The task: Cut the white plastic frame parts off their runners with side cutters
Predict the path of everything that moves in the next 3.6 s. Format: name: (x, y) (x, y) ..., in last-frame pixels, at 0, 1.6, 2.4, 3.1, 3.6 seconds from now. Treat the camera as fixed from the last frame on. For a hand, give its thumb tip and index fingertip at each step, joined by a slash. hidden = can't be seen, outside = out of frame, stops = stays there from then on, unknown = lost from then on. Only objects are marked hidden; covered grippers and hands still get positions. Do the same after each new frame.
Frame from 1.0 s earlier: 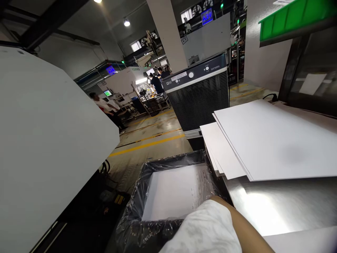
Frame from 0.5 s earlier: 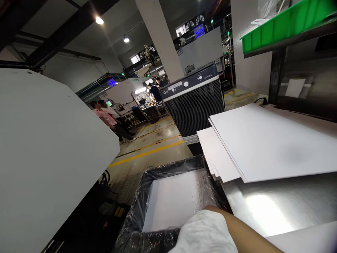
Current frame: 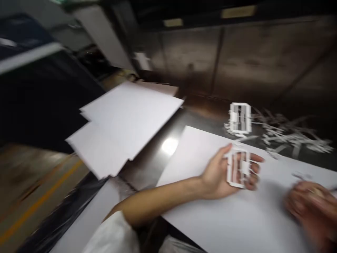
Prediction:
side cutters with cream handles: hidden outside outside outside (336, 190)
white plastic frame part: (239, 167) (254, 175) stops
white plastic frame part: (240, 119) (274, 121) (266, 127) (274, 126) (272, 125)
white S-shaped plastic runner: (239, 142) (260, 152) (259, 148) (264, 150) (262, 149)
left hand: (234, 143)/(267, 166) (253, 148)/(277, 180) (250, 150)/(273, 165) (246, 144)/(279, 170) (247, 146)/(277, 168)

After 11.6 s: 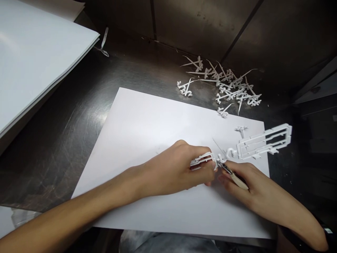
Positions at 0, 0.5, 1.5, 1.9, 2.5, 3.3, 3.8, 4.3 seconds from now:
side cutters with cream handles: (232, 174) (231, 173) (229, 169) (229, 167) (264, 151) (258, 148) (238, 148) (281, 142)
white plastic frame part: (202, 160) (201, 158) (202, 156) (200, 153) (196, 142) (194, 138) (194, 137) hidden
white plastic frame part: (264, 143) (264, 140) (263, 139) (259, 134) (244, 146) (244, 146) (244, 146) (271, 134)
white S-shaped plastic runner: (228, 153) (228, 151) (227, 150) (226, 146) (212, 156) (212, 156) (227, 140) (243, 124)
left hand: (215, 172)/(212, 184) (214, 170)/(211, 180) (219, 169)/(210, 177) (216, 164)/(210, 173) (197, 113)/(207, 121) (174, 98)/(207, 107) (181, 102)/(210, 115) (199, 140)/(201, 132)
right hand: (219, 176)/(229, 188) (217, 173)/(230, 187) (219, 173)/(226, 183) (218, 171)/(225, 181) (241, 150)/(244, 161) (244, 147)/(242, 136) (236, 150)/(234, 144) (255, 139)/(250, 146)

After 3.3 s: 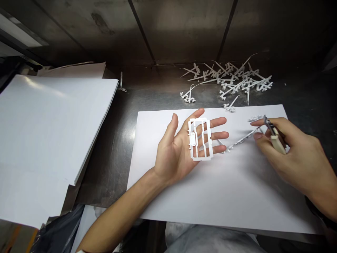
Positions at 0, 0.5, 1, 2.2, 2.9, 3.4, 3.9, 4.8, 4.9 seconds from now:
side cutters with cream handles: (274, 135) (253, 139) (296, 125) (266, 131) (260, 133) (259, 136) (260, 135) (283, 146) (265, 159)
white plastic frame part: (244, 138) (244, 138) (265, 125) (226, 143) (213, 138) (196, 145) (196, 148) (210, 151) (211, 144)
white S-shaped plastic runner: (224, 151) (235, 135) (247, 116) (216, 110) (210, 108) (196, 115) (200, 117) (215, 121) (222, 126)
left hand: (177, 112)/(206, 111) (184, 113)/(210, 118) (209, 139)/(210, 131) (226, 140)/(227, 128) (212, 136)/(219, 125) (191, 115)/(225, 130) (195, 118)/(218, 142) (229, 142)/(214, 144) (232, 149)/(218, 148)
right hand: (257, 137)/(255, 125) (251, 141)/(248, 135) (264, 127)/(264, 135) (242, 138)/(238, 143) (240, 140)/(239, 148) (239, 141)/(237, 147) (243, 143)/(234, 145) (255, 157)/(254, 168) (241, 159)/(250, 167)

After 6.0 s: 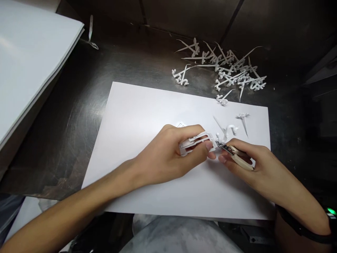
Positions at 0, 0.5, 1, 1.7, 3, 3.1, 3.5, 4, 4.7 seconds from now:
side cutters with cream handles: (235, 154) (237, 155) (238, 156) (238, 156) (240, 157) (239, 157) (239, 158) (238, 156) (240, 139)
white plastic frame part: (196, 142) (197, 143) (198, 144) (197, 143) (203, 147) (203, 147) (204, 147) (203, 144) (182, 125)
white S-shaped plastic runner: (228, 132) (232, 131) (231, 133) (231, 132) (238, 142) (239, 143) (237, 145) (234, 113) (234, 113)
left hand: (214, 148)/(215, 157) (213, 149)/(215, 159) (214, 149)/(215, 158) (215, 149)/(215, 158) (218, 155)/(216, 155) (217, 157)/(218, 155) (217, 157)/(218, 154) (217, 153)/(219, 154) (199, 113)/(196, 104)
right hand: (218, 157)/(228, 165) (219, 158)/(223, 163) (220, 159)/(226, 166) (221, 159)/(227, 166) (229, 153)/(243, 161) (230, 153)/(244, 160) (231, 153)/(245, 162) (231, 152)/(245, 164) (230, 141)/(244, 151)

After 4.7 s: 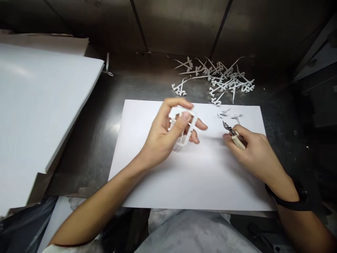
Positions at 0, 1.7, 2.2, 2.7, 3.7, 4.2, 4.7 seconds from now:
side cutters with cream handles: (234, 136) hidden hidden hidden (241, 136) (247, 139) (258, 161)
white plastic frame part: hidden hidden hidden (204, 137) (213, 134) (218, 138) (290, 130)
white plastic frame part: (182, 128) hidden hidden (183, 138) (192, 137) (195, 139) (162, 134)

